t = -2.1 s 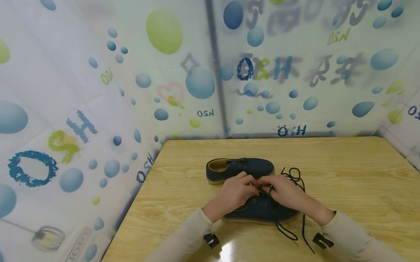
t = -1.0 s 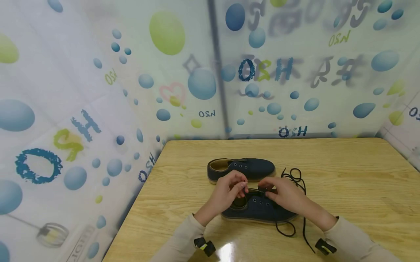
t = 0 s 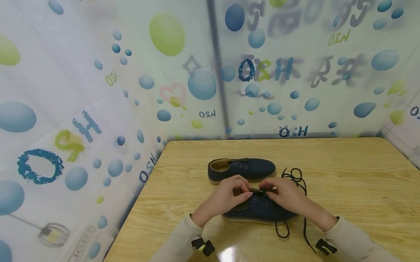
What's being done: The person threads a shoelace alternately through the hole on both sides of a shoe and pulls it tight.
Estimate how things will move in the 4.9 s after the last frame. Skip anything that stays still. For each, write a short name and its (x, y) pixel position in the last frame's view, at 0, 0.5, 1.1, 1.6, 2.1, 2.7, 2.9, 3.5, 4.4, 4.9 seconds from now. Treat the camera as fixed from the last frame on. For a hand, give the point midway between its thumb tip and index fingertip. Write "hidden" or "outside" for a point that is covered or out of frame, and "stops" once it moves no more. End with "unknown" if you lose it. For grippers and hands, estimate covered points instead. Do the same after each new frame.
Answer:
black shoelace: (261, 193) (259, 192) (256, 191) (251, 188) (254, 190) (254, 191) (254, 191) (250, 187) (245, 189) (248, 189)
left hand: (247, 197) (246, 194) (241, 195) (239, 183) (243, 187) (242, 194) (243, 193) (235, 182) (226, 182) (231, 190)

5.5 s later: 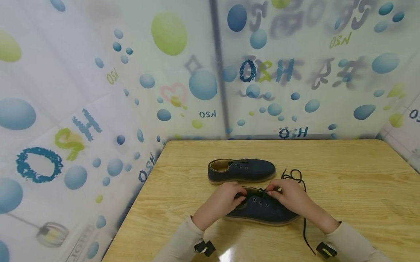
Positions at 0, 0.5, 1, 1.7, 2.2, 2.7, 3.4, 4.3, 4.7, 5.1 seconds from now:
left hand: (243, 197) (247, 192) (238, 184) (247, 186) (250, 199) (245, 195) (246, 197) (249, 200) (252, 199) (253, 199)
right hand: (263, 193) (263, 193) (264, 193) (260, 192) (252, 202) (254, 203) stops

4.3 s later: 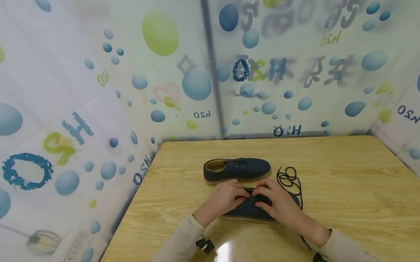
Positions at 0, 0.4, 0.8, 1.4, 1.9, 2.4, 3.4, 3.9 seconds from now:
black shoelace: (248, 195) (249, 194) (252, 195) (238, 195) (239, 188) (230, 187) (222, 186) (218, 191)
left hand: (245, 199) (248, 198) (249, 198) (233, 175) (223, 169) (188, 160) (170, 151) (208, 154)

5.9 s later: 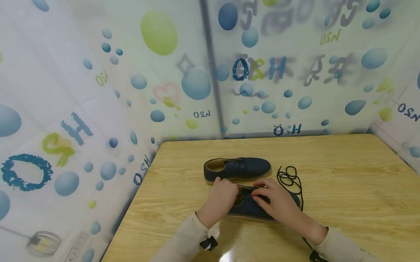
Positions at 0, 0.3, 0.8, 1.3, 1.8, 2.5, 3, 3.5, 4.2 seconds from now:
black shoelace: (241, 194) (242, 194) (246, 191) (245, 191) (248, 189) (251, 190) (253, 189) (250, 189) (249, 185)
left hand: (229, 195) (229, 195) (233, 194) (231, 195) (239, 198) (244, 195) (249, 190) (249, 183) (247, 175)
right hand: (249, 199) (249, 199) (248, 199) (249, 195) (250, 191) (249, 193) stops

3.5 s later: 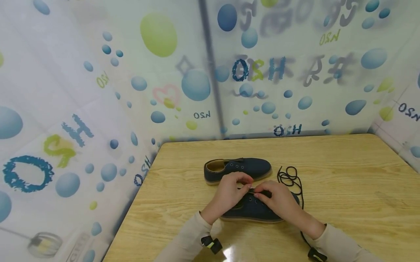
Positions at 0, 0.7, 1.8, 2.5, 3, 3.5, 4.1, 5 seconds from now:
black shoelace: (250, 189) (248, 186) (240, 175) (234, 175) (238, 181) (250, 190) (245, 188) (241, 188)
left hand: (249, 184) (247, 175) (215, 147) (201, 149) (204, 155) (245, 191) (236, 195) (225, 184)

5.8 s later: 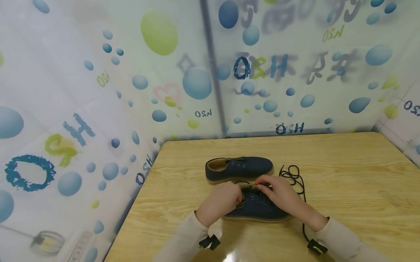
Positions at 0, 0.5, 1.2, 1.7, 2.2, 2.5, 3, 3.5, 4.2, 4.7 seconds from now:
left hand: (230, 199) (244, 196) (243, 194) (233, 186) (231, 191) (241, 194) (227, 194) (239, 199) (241, 188) (238, 200)
right hand: (252, 188) (257, 185) (258, 188) (258, 188) (258, 188) (258, 188) (258, 187) (259, 188) (260, 188) (260, 198)

